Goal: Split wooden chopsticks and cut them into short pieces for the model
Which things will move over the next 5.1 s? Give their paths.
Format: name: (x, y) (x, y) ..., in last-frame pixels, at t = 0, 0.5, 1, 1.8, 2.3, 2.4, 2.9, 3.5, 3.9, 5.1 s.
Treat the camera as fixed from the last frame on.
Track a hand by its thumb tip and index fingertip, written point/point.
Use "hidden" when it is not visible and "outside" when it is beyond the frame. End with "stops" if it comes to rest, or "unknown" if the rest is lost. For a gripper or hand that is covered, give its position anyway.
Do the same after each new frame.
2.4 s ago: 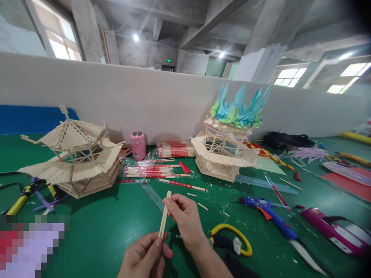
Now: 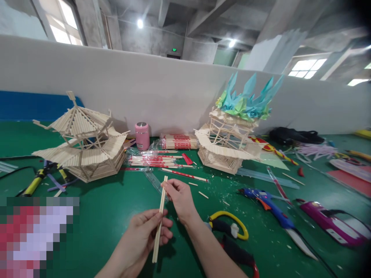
long wooden chopstick: (160, 219) (159, 221) (159, 221) (156, 221) (156, 221) (156, 221) (156, 221) (156, 222) (155, 222) (153, 228)
left hand: (168, 210)/(170, 214) (167, 210)/(169, 214) (167, 211)/(167, 215) (164, 211)/(166, 214) (165, 210)/(166, 215) (165, 211)/(166, 215) (164, 210)/(166, 215) (164, 212)/(165, 216) (164, 210)/(165, 216) (152, 200)/(153, 193)
right hand: (163, 182)/(161, 188) (163, 182)/(161, 189) (162, 184)/(160, 190) (160, 183)/(159, 189) (160, 183)/(159, 191) (160, 183)/(159, 191) (160, 184)/(159, 190) (160, 184)/(158, 190) (159, 184)/(158, 191) (147, 203)/(152, 214)

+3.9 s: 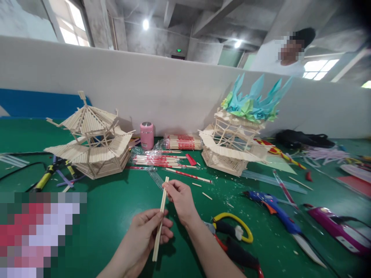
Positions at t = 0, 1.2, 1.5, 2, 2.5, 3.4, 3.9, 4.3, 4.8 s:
long wooden chopstick: (161, 219) (159, 224) (159, 227) (159, 231) (154, 240) stops
bunch of short chopstick pieces: hidden (154, 215) (153, 219) (140, 216) (132, 214) (148, 216) (149, 215) (150, 212) (150, 210)
left hand: (169, 209)/(170, 214) (158, 198)/(159, 191) (158, 201)/(159, 194) (143, 195)/(147, 193) (133, 197)/(136, 194) (151, 194)/(154, 192) (152, 194)/(157, 193) (157, 195)/(161, 193) (158, 194)/(161, 191)
right hand: (165, 183)/(163, 189) (153, 200)/(158, 212) (151, 207)/(159, 217) (151, 205)/(154, 217) (151, 212)/(152, 222) (143, 215)/(148, 229) (145, 212)/(151, 225) (143, 211)/(150, 224) (144, 209)/(150, 221)

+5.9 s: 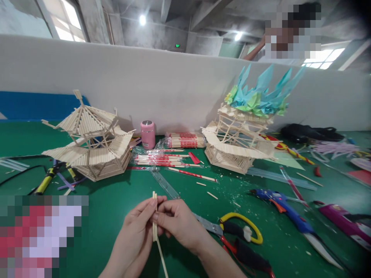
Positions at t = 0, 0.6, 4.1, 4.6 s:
bunch of short chopstick pieces: (155, 216) (149, 218) (170, 233) (171, 232)
scissors with red and yellow handles: (223, 232) (223, 232) (200, 250) (199, 249)
left hand: (163, 198)/(165, 195) (152, 202)/(155, 201) (186, 224)/(182, 242) (189, 228)/(181, 248)
right hand: (149, 213)/(157, 225) (199, 214)/(196, 215) outside/(197, 263) outside/(195, 263)

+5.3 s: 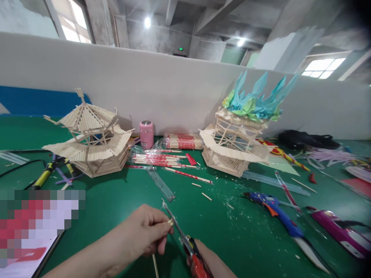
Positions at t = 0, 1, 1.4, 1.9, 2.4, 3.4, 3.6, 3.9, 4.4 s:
bunch of short chopstick pieces: (162, 228) (162, 225) (159, 228) (153, 234) (154, 232) (156, 229) (156, 228) (156, 228) (160, 225)
scissors with red and yellow handles: (189, 246) (187, 241) (187, 243) (187, 242) (187, 240) (187, 239) stops
left hand: (181, 221)/(170, 242) (181, 216)/(174, 234) (176, 219)/(174, 233) (178, 219)/(175, 233) (178, 218)/(175, 232) stops
right hand: (185, 240)/(185, 258) (179, 271)/(175, 260) (181, 275)/(173, 257) outside/(175, 254) (184, 270)/(174, 253) (182, 272)/(175, 241) (188, 268)/(184, 254) (188, 269)/(180, 250) (185, 276)/(179, 249)

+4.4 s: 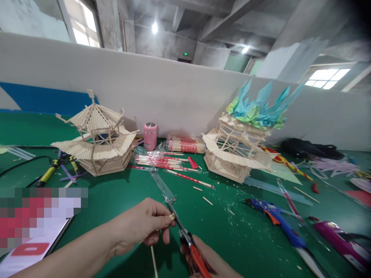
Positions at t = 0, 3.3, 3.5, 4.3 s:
bunch of short chopstick pieces: (162, 225) (166, 239) (159, 237) (156, 239)
scissors with red and yellow handles: (188, 240) hidden hidden (186, 249)
left hand: (182, 217)/(177, 231) (175, 234)/(177, 256) (179, 239)/(174, 264) (175, 224)/(170, 236)

